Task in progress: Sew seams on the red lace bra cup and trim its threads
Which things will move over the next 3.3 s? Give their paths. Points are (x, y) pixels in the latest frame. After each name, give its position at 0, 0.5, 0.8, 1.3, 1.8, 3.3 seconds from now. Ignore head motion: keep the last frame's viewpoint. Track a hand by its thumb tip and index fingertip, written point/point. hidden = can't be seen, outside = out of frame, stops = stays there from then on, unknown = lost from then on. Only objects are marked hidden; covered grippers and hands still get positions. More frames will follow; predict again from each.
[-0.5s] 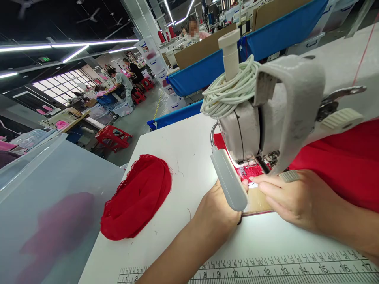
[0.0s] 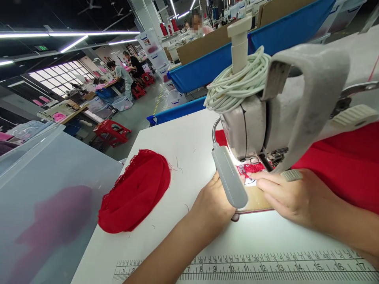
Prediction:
left hand: (229, 195)/(243, 192) (230, 194)/(242, 190) (236, 190)/(245, 189) (232, 181)/(239, 183) (233, 176)/(238, 180) (234, 177)/(238, 186)

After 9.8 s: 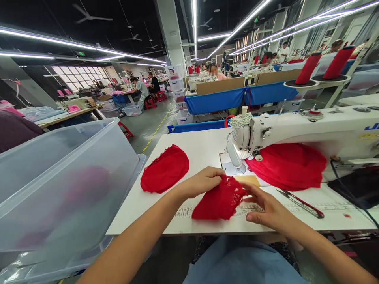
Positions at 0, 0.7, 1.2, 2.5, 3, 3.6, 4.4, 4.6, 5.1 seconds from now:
red lace bra cup: (220, 199) (240, 200) (241, 198) (232, 200) (231, 200) (233, 200) (235, 196) (235, 201) (231, 196)
left hand: (220, 183)/(221, 187) (241, 194)/(235, 187) (222, 173)/(221, 181) (240, 169)/(227, 182) (242, 170)/(233, 187) (241, 180)/(240, 186) (239, 174)/(231, 175) (241, 178)/(240, 184) (229, 166)/(230, 169)
right hand: (243, 212)/(236, 189) (262, 179)/(259, 179) (266, 183)/(264, 182) (258, 184)/(257, 181) (254, 182)/(253, 180) (245, 173)/(239, 176) (259, 172)/(260, 169) (256, 170)/(256, 169) (263, 242)/(250, 228)

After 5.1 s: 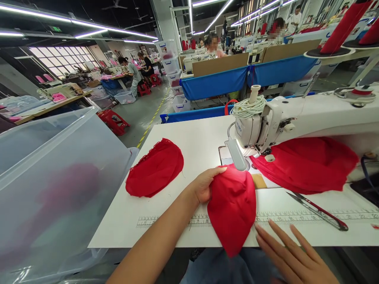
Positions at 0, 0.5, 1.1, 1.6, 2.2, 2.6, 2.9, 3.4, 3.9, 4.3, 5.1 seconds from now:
red lace bra cup: (232, 207) (236, 216) (251, 225) (222, 214) (229, 216) (230, 222) (233, 225) (237, 233) (231, 218) (235, 208) (233, 204)
left hand: (230, 168)/(232, 171) (246, 186)/(240, 183) (225, 203)/(223, 179) (197, 180)/(189, 189) (220, 194)/(225, 193) (216, 195)/(214, 198) (222, 205)/(215, 205) (220, 203)/(218, 202) (219, 178)/(218, 182) (235, 183)/(236, 189) (233, 180)/(234, 185)

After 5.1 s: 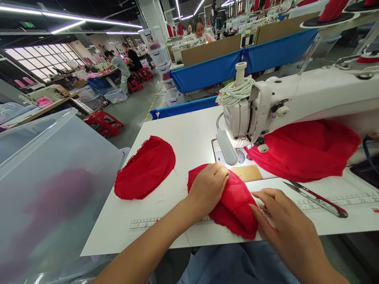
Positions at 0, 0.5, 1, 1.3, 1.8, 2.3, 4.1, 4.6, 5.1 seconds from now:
red lace bra cup: (226, 200) (222, 198) (224, 191) (222, 188) (219, 185) (219, 184) (217, 178) stops
left hand: (226, 175)/(227, 179) (224, 161)/(223, 164) (224, 156)/(225, 160) (230, 168)/(232, 170) (240, 177)/(231, 181) (233, 174)/(229, 183) (227, 169)/(228, 174) (233, 166)/(231, 172) (226, 165)/(227, 174)
right hand: (255, 205)/(252, 196) (253, 211)/(245, 204) (249, 201)/(243, 193) (248, 193)/(240, 189) (256, 183)/(245, 182) (258, 186)/(243, 179) (254, 175)/(234, 171) stops

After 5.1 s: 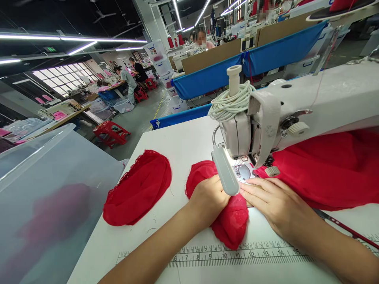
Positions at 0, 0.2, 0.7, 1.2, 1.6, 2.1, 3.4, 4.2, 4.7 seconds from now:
red lace bra cup: (220, 205) (220, 204) (219, 201) (219, 200) (219, 202) (218, 201) (222, 199) (220, 192) (219, 189)
left hand: (228, 187)/(230, 197) (228, 190)/(229, 198) (228, 189)/(229, 196) (227, 188)/(235, 190) (228, 192)/(235, 190) (226, 189)/(232, 193) (204, 166)/(212, 163) (241, 196)/(243, 186) (242, 197)/(237, 188)
right hand: (265, 199)/(240, 193) (264, 197)/(239, 190) (267, 199)/(241, 195) (264, 198)/(243, 198) (271, 190)/(255, 192) (267, 197)/(243, 192) (263, 200)/(242, 200) (264, 198)/(244, 199) (263, 198)/(244, 197)

